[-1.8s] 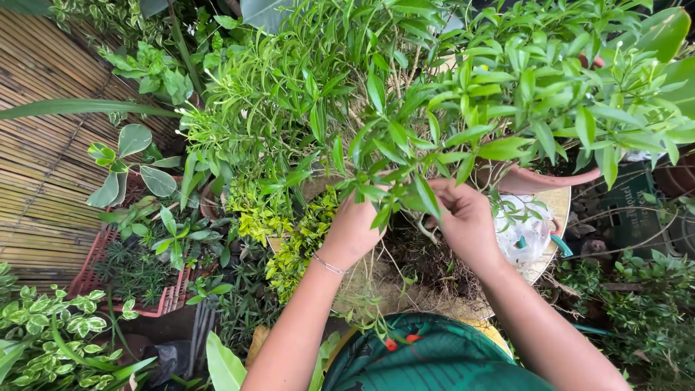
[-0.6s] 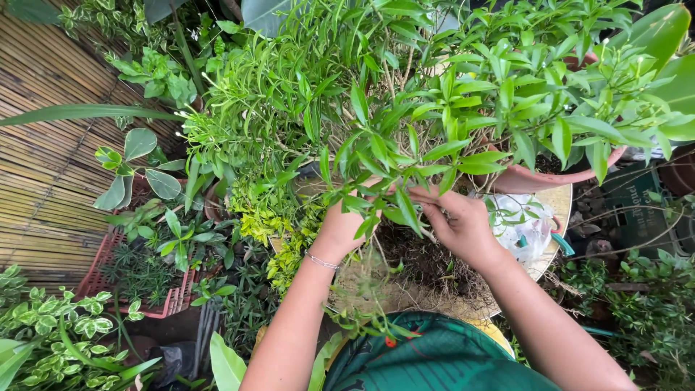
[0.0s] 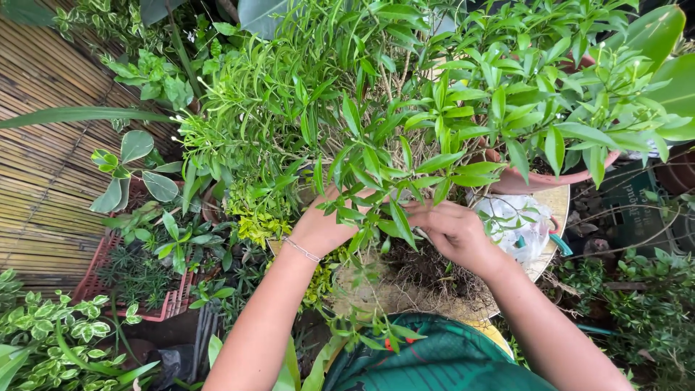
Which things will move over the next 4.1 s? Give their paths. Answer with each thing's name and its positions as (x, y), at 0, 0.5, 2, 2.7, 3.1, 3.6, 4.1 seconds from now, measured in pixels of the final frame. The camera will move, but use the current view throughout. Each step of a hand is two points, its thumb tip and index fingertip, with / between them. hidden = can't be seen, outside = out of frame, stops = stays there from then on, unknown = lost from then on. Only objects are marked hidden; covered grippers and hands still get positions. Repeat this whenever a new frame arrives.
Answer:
left hand: (372, 207)/(387, 193) (371, 215)/(384, 186) (380, 205)/(379, 199) (375, 226)/(376, 214) (372, 222)/(374, 199) (379, 206)/(382, 192) (380, 236)/(381, 209)
right hand: (429, 226)/(412, 222) (424, 230)/(416, 225) (400, 233)/(396, 225) (401, 232)/(387, 219) (404, 220)/(402, 204) (407, 214)/(408, 202) (415, 231)/(405, 211)

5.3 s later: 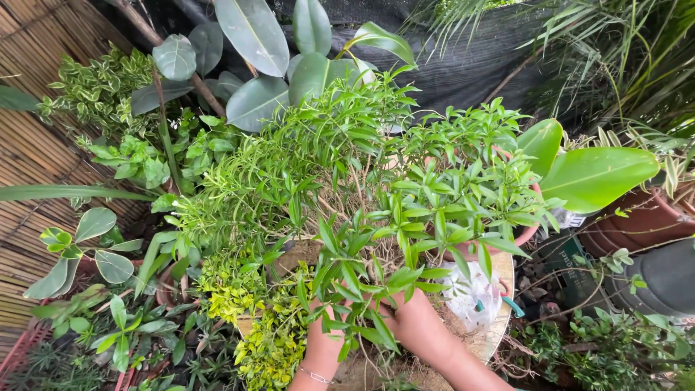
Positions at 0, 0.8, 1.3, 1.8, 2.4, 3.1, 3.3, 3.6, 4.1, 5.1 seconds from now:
leafy green plant with exposed root ball: (369, 289) (370, 279) (373, 274) (361, 264) (353, 263) (352, 267) (350, 262) (351, 261) (352, 272) (361, 272)
left hand: (327, 290)/(335, 280) (345, 295)/(353, 287) (351, 288)/(355, 277) (343, 279)/(347, 271) (338, 288)/(342, 274) (338, 280)/(337, 267) (334, 279)/(336, 275) (316, 275)/(323, 268) (319, 270)/(324, 249) (333, 270)/(342, 260)
right hand: (371, 307)/(369, 289) (379, 299)/(383, 290) (396, 289)/(394, 281) (377, 279)/(379, 269) (365, 278)/(363, 265) (373, 298)/(365, 286) (366, 294)/(360, 280) (370, 292)/(364, 283) (377, 284)/(372, 282) (382, 283)/(379, 271)

